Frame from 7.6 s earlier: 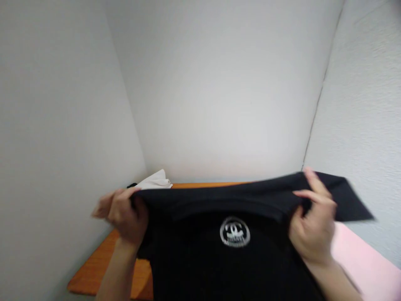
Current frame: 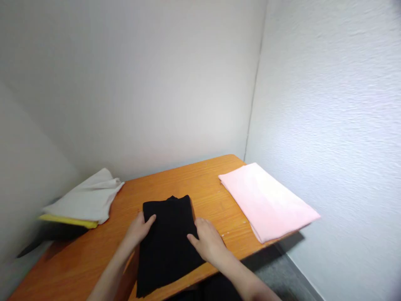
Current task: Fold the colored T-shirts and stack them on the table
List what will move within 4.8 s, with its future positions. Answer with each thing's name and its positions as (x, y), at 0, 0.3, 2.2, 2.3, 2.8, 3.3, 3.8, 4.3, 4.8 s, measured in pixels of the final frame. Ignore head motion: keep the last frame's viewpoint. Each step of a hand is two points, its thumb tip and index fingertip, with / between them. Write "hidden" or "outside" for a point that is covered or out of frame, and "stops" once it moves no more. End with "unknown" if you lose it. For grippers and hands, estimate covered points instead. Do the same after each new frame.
black T-shirt with white logo: (168, 242) (215, 202) (287, 182) stops
white T-shirt: (88, 199) (88, 199) (177, 215) (181, 216) (196, 216) (194, 210) (191, 199) (188, 190) (188, 176)
yellow T-shirt: (69, 221) (69, 221) (128, 217) (129, 207) (114, 210) (104, 212) (105, 178) stops
left hand: (158, 214)/(154, 209) (191, 184)/(186, 177) (158, 257)/(171, 243) (147, 243)/(154, 225) unknown
right hand: (189, 237)/(194, 231) (242, 190)/(244, 189) (266, 220)/(256, 203) (243, 233)/(229, 217) (231, 227)/(226, 229) unknown

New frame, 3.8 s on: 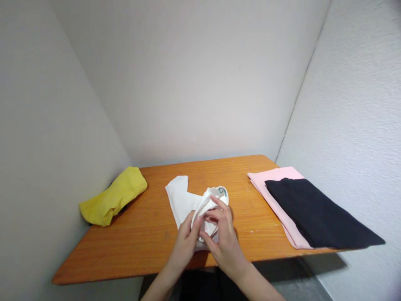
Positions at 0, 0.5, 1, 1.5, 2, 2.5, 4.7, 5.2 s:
white T-shirt: (197, 211) (195, 200) (198, 185) (206, 159) (223, 178) (213, 206) (211, 231) (226, 238)
left hand: (204, 219)/(208, 213) (203, 217)/(211, 211) (192, 192)/(199, 188) (116, 115)/(116, 124) (93, 92)/(83, 96) (179, 164)/(176, 162) unknown
right hand: (207, 229)/(204, 218) (204, 212)/(214, 203) (216, 187)/(218, 191) (293, 86)/(293, 89) unknown

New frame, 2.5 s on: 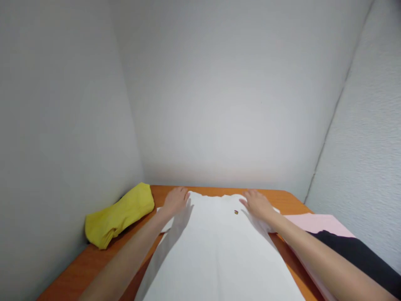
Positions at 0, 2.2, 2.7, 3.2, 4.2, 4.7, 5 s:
white T-shirt: (218, 251) (212, 283) (231, 300) (235, 290) (193, 284) outside outside
right hand: (242, 197)/(245, 190) (228, 169)/(228, 173) (188, 194)/(189, 196) (196, 235)/(198, 219) (144, 276)/(172, 243) outside outside

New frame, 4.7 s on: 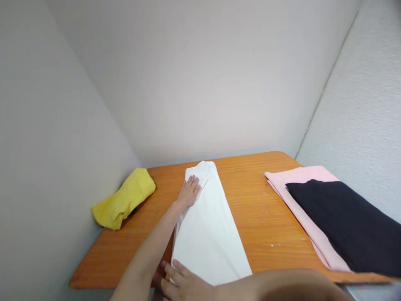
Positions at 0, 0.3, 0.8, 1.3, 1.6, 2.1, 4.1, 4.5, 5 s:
white T-shirt: (207, 227) (206, 229) (209, 215) (219, 235) (212, 216) (209, 226) (378, 214) stops
yellow T-shirt: (124, 199) (124, 199) (124, 199) (124, 199) (124, 199) (124, 199) (218, 234) (215, 230) (226, 213)
left hand: (199, 188)/(198, 180) (182, 249)/(190, 222) (179, 252)/(184, 250) (172, 267)/(180, 261) (189, 186)/(186, 194) (198, 194)/(195, 187) (250, 277)/(246, 259) (224, 241)/(222, 244) unknown
right hand: outside/(156, 298) outside/(225, 269) (246, 254)/(237, 241) (274, 271)/(264, 275) (229, 186)/(234, 189) (242, 207)/(244, 201) (255, 245)/(245, 239) (252, 249)/(252, 254) unknown

